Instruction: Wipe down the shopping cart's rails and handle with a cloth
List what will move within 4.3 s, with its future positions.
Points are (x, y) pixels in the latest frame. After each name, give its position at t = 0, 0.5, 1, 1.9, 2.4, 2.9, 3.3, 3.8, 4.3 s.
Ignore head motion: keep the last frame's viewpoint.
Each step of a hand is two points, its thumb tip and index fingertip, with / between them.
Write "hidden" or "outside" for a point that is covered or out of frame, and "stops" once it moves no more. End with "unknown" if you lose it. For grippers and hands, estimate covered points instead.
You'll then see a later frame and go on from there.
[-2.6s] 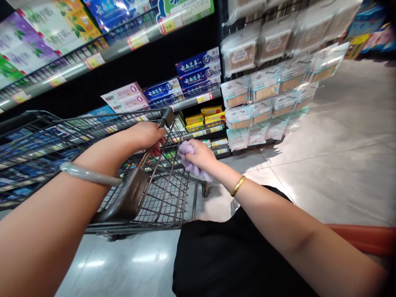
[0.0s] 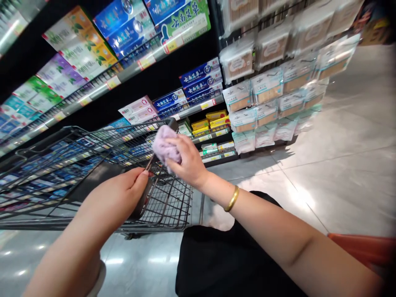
light purple cloth: (166, 146) (157, 159) (172, 153) (192, 144) (193, 139) (192, 143) (195, 138) (205, 150) (203, 150)
dark wire shopping cart: (99, 177) (97, 178) (92, 180) (103, 179) (117, 171) (118, 172) (114, 173) (113, 174) (110, 175)
left hand: (146, 173)/(147, 179) (145, 169)/(146, 191) (143, 169)/(145, 193) (170, 149)/(170, 161) (178, 149)/(174, 167) stops
right hand: (167, 159)/(163, 143) (163, 172)/(155, 158) (172, 163)/(168, 148) (189, 144)/(189, 131) (195, 145)/(191, 132) (195, 155)/(191, 140) (197, 146)/(195, 132) (202, 147)/(198, 138) unknown

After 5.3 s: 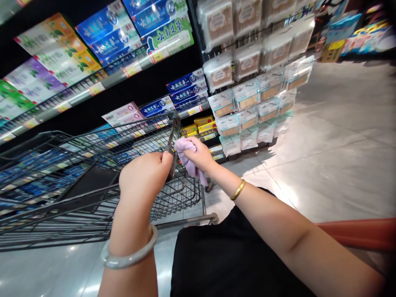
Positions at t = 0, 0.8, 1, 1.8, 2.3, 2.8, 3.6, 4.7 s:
light purple cloth: (187, 155) (184, 156) (188, 159) (192, 164) (185, 158) (185, 158) (185, 161) (184, 166)
dark wire shopping cart: (98, 182) (97, 183) (95, 190) (86, 201) (80, 202) (79, 199) (76, 199) (75, 200)
right hand: (186, 152)/(184, 144) (181, 160)/(179, 147) (184, 159)/(182, 149) (187, 158)/(187, 151) (183, 162)/(180, 149) (183, 162)/(178, 149) (186, 164)/(180, 153) (184, 170)/(178, 158)

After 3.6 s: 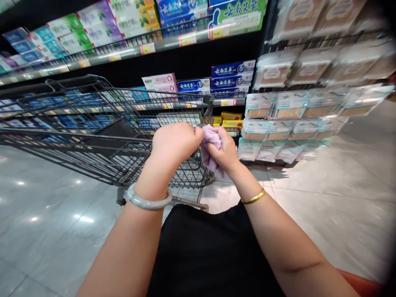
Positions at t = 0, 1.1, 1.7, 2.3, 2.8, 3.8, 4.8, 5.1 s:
light purple cloth: (210, 144) (210, 147) (211, 148) (209, 146) (210, 148) (208, 147) (208, 151) (208, 152)

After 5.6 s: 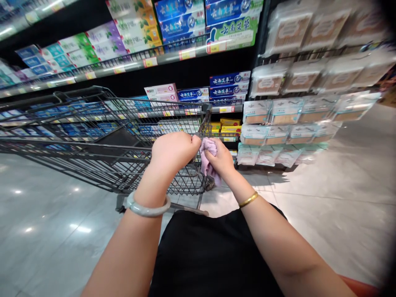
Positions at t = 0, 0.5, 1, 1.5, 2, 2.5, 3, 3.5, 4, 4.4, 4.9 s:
right hand: (206, 152)/(207, 141) (209, 152)/(209, 146) (207, 153)/(207, 147) (209, 154)/(209, 149) (208, 155)/(208, 148) (208, 155)/(208, 148) (207, 154)/(208, 147) (208, 154)/(208, 147) (207, 152)/(206, 145) stops

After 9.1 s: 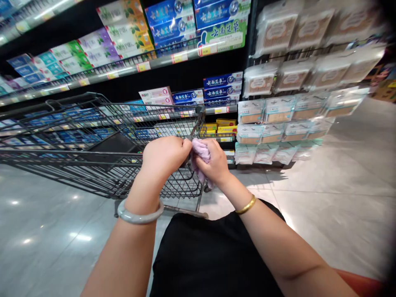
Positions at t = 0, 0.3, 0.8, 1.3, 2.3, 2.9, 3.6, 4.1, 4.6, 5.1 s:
light purple cloth: (200, 153) (200, 155) (201, 157) (201, 159) (198, 160) (201, 160) (197, 162) (199, 164) (199, 165) (195, 171)
dark wire shopping cart: (110, 151) (111, 152) (111, 151) (113, 153) (116, 147) (137, 141) (143, 142) (146, 142) stops
left hand: (185, 142)/(181, 156) (186, 142)/(180, 156) (185, 142)/(180, 156) (185, 141)/(180, 155) (186, 146)/(179, 153) (180, 149)/(178, 156) stops
right hand: (199, 156)/(198, 144) (197, 158)/(197, 145) (198, 159)/(197, 149) (198, 156)/(199, 148) (196, 161)/(197, 150) (199, 162)/(200, 153) (196, 165)/(197, 152) (197, 166)/(200, 156) (196, 169)/(198, 158) (194, 173)/(195, 160)

